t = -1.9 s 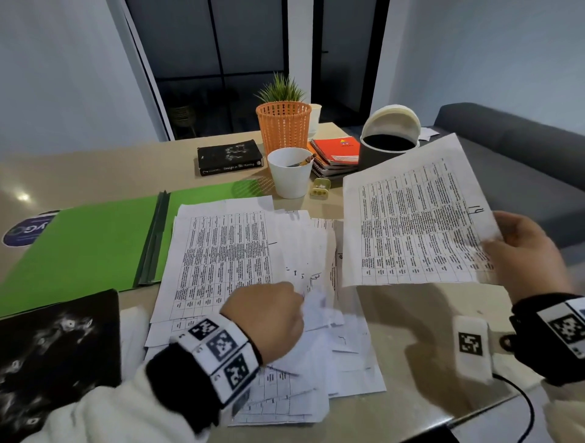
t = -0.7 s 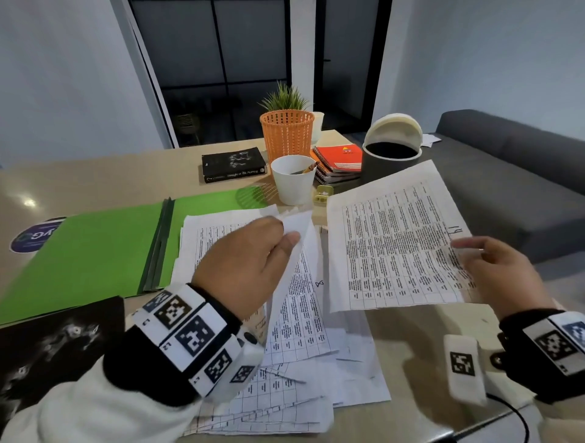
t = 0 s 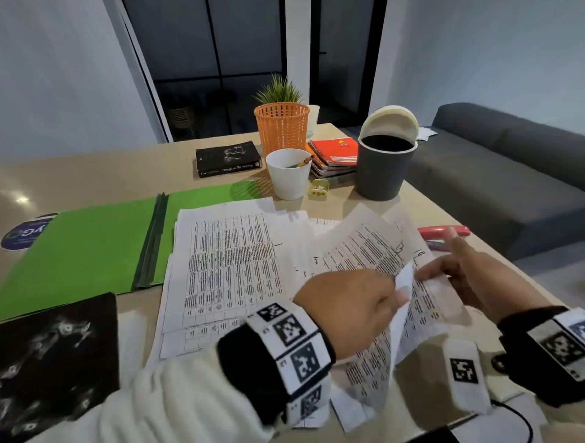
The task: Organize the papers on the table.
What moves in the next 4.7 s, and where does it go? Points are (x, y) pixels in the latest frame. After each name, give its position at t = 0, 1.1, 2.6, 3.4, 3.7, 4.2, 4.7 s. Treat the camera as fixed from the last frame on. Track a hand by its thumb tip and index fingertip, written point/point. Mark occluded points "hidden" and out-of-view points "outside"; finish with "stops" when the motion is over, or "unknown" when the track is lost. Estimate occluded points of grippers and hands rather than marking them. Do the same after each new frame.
printed sheet numbered 14: (402, 265) (475, 191) (431, 236) (418, 218) (439, 210) (453, 201) (441, 206)
printed sheet numbered 13: (370, 315) (438, 189) (407, 246) (394, 232) (416, 221) (419, 208) (408, 214)
left hand: (412, 288)/(379, 313) (292, 331)/(295, 281) (272, 300)/(281, 262) (305, 328)/(322, 300) (268, 307)/(313, 286) (275, 287)/(293, 273) (308, 343)/(296, 318)
right hand: (434, 226)/(409, 284) (535, 209)/(528, 210) (483, 266)/(474, 270) (473, 246)/(462, 250) (494, 241)/(483, 243) (496, 245)/(485, 248) (483, 246)/(473, 248)

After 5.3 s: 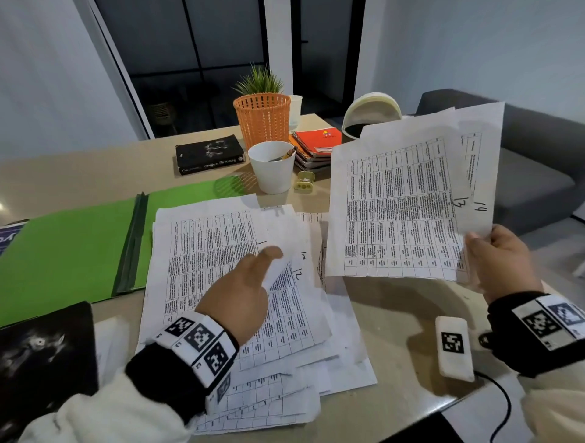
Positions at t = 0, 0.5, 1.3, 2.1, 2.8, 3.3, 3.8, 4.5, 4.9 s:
printed sheet numbered 14: (428, 195) (422, 198) (420, 201) (300, 282) hidden hidden hidden hidden hidden
printed sheet numbered 13: (396, 203) (393, 206) (394, 208) (284, 289) hidden hidden hidden hidden hidden
printed sheet numbered 19: hidden hidden (295, 314) hidden hidden (291, 306) (290, 305) (285, 299) (291, 289)
printed sheet numbered 1: (206, 260) (206, 260) (205, 258) (193, 223) (208, 267) (206, 256) stops
loose stack of printed papers: (279, 338) (278, 340) (276, 346) (261, 386) (264, 356) (264, 374) stops
left hand: (258, 284)/(280, 253) (309, 345)/(291, 308) (268, 289)/(257, 296) (232, 250)/(202, 264) (305, 328)/(301, 270) (266, 298)/(267, 224) (260, 298)/(270, 232) (257, 294)/(277, 231) (253, 285)/(277, 236)
right hand: (469, 233)/(459, 235) (465, 234)/(457, 235) (466, 237)/(456, 237) (354, 267)/(335, 269) (308, 285)/(293, 294) (320, 276)/(315, 281) (319, 293)/(319, 285) (305, 290)/(304, 297) (335, 256)/(335, 269)

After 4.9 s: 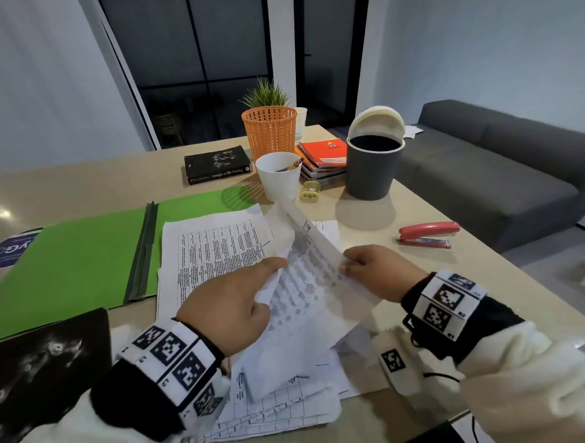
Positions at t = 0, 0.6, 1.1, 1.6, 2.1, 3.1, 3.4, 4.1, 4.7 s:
printed sheet numbered 19: (300, 297) (409, 192) (428, 199) (431, 205) (419, 225) (314, 300) (322, 300) (348, 309) (355, 315)
loose stack of printed papers: (279, 384) (279, 384) (279, 384) (309, 326) (287, 320) (255, 337) (269, 341) (288, 342) (292, 343)
left hand: (264, 292)/(287, 245) (324, 325)/(331, 313) (336, 327)/(377, 309) (334, 323)/(353, 314) (301, 279)/(313, 288) (280, 268)/(292, 275) (294, 283)/(304, 290) (327, 316)/(343, 276) (346, 336)/(340, 308)
right hand: (342, 264)/(343, 278) (489, 201)/(479, 206) (497, 232)/(485, 241) (502, 238)/(487, 244) (490, 245)/(479, 250) (359, 298)/(356, 311) (340, 289)/(347, 298) (338, 289)/(344, 306) (353, 327)/(347, 311)

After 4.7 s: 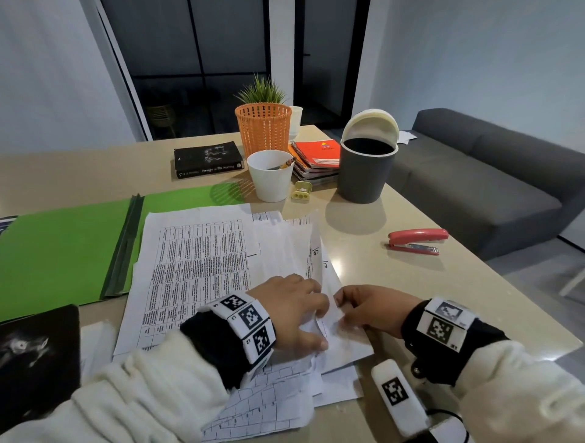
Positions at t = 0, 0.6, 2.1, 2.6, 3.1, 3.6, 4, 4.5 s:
left hand: (330, 341)/(325, 312) (329, 366)/(327, 321) (328, 301)/(298, 295) (331, 295)/(297, 303) (294, 282)/(278, 290) (299, 283)/(279, 292) (312, 297)/(313, 298) (316, 304)/(318, 314)
right hand: (338, 332)/(332, 315) (329, 323)/(331, 320) (332, 321)/(337, 325) (314, 317)/(306, 304) (329, 321)/(341, 313) (330, 315)/(346, 320) (332, 321)/(329, 290) (315, 299)/(314, 310)

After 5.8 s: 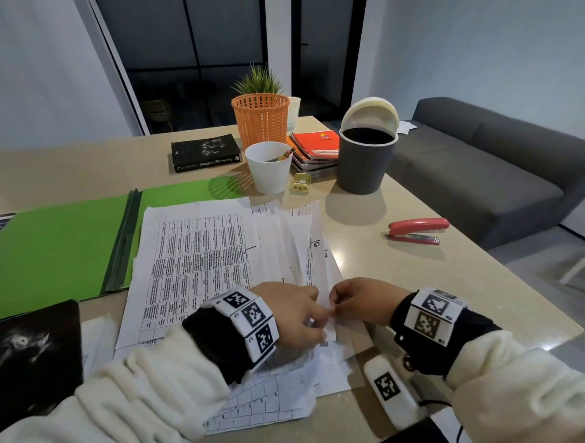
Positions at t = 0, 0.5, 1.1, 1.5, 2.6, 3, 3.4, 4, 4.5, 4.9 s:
printed sheet numbered 2: hidden hidden hidden hidden (270, 322) (273, 350) (269, 336) (273, 332) (260, 310) (320, 283)
loose stack of printed papers: (279, 338) (258, 331) (242, 334) (252, 337) (242, 339) (244, 352) (229, 343) (228, 343) (207, 338) (227, 339)
left hand: (326, 331)/(314, 330) (322, 284)/(276, 303) (275, 274)/(280, 284) (278, 287)/(295, 286) (278, 283)/(254, 296) (315, 328)/(277, 319) (267, 297)/(261, 293) (261, 308)/(256, 314) (231, 278)/(217, 282) (248, 288)/(241, 289)
right hand: (330, 311)/(334, 312) (329, 312)/(331, 303) (328, 281)/(323, 275) (275, 326)/(282, 327) (296, 330)/(301, 329) (294, 330)/(301, 329) (287, 331)/(293, 324) (298, 326)/(286, 297) (294, 310)/(286, 298) (367, 230)/(353, 234)

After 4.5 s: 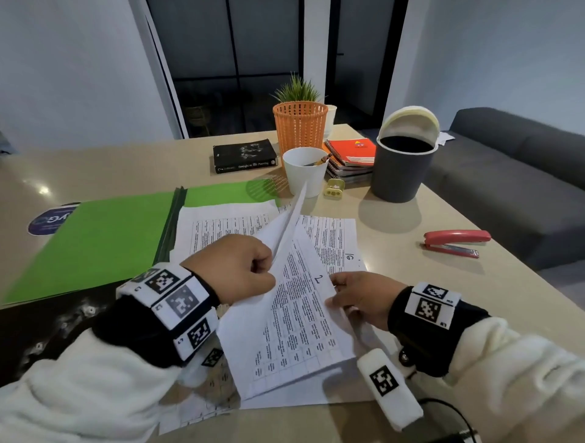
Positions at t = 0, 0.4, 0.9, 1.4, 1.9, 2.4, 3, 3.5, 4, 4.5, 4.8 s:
printed sheet numbered 2: (292, 306) (352, 285) (350, 292) (446, 166) (389, 212) (373, 233) (362, 211) (274, 264) (301, 308) (309, 306) hidden
printed sheet numbered 1: (219, 233) (219, 233) (219, 233) (219, 233) (219, 233) (236, 248) (211, 215) (217, 215) (227, 273) (240, 269) (242, 278)
loose stack of printed papers: (247, 324) (266, 327) (266, 326) (303, 324) (277, 352) stops
left hand: (270, 271)/(258, 274) (286, 282)/(278, 283) (285, 278)/(276, 281) (321, 271)/(330, 276) (297, 314)/(298, 266) (272, 273)/(300, 238) (196, 221)/(205, 184) (213, 235)/(238, 229) (309, 317)/(291, 306) (303, 295)/(315, 253) (306, 270)/(308, 244)
right hand: (325, 309)/(318, 297) (404, 236)/(389, 239) (407, 265)/(407, 275) (528, 196)/(523, 210) (460, 231)/(453, 237) (439, 251)/(427, 242) (428, 235)/(425, 227) (332, 260)/(330, 254) (309, 294)/(310, 307) (320, 288)/(326, 300) (304, 295)/(308, 312)

